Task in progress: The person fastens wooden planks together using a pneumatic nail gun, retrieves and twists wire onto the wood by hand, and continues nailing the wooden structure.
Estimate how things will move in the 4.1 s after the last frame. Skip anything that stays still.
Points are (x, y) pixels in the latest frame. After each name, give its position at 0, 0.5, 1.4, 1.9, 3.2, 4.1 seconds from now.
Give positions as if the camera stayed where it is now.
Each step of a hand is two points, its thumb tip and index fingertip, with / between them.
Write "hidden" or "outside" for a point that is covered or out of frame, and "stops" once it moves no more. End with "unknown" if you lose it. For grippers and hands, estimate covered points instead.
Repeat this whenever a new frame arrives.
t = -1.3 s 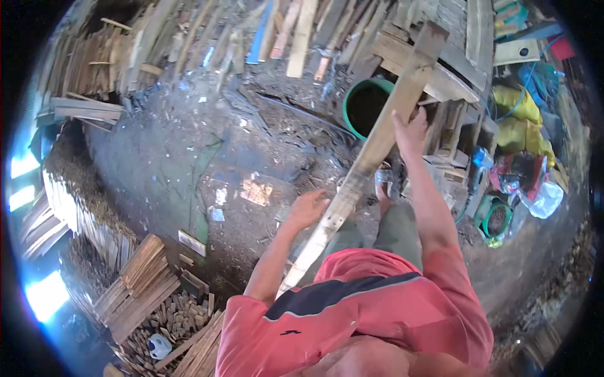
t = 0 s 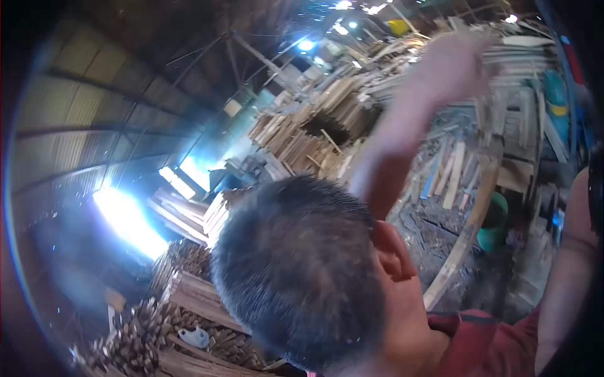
long wooden plank: (466, 229) (466, 229) (466, 211) (477, 205) (478, 195) (485, 195)
blue pneumatic nail gun: (558, 224) (558, 224) (558, 224) (558, 224) (558, 224) (524, 171)
left hand: (494, 77)/(488, 51) (415, 197)/(419, 180) (440, 274)/(445, 271) (466, 264)/(466, 260) (487, 195)/(474, 185) (486, 191)/(474, 180)

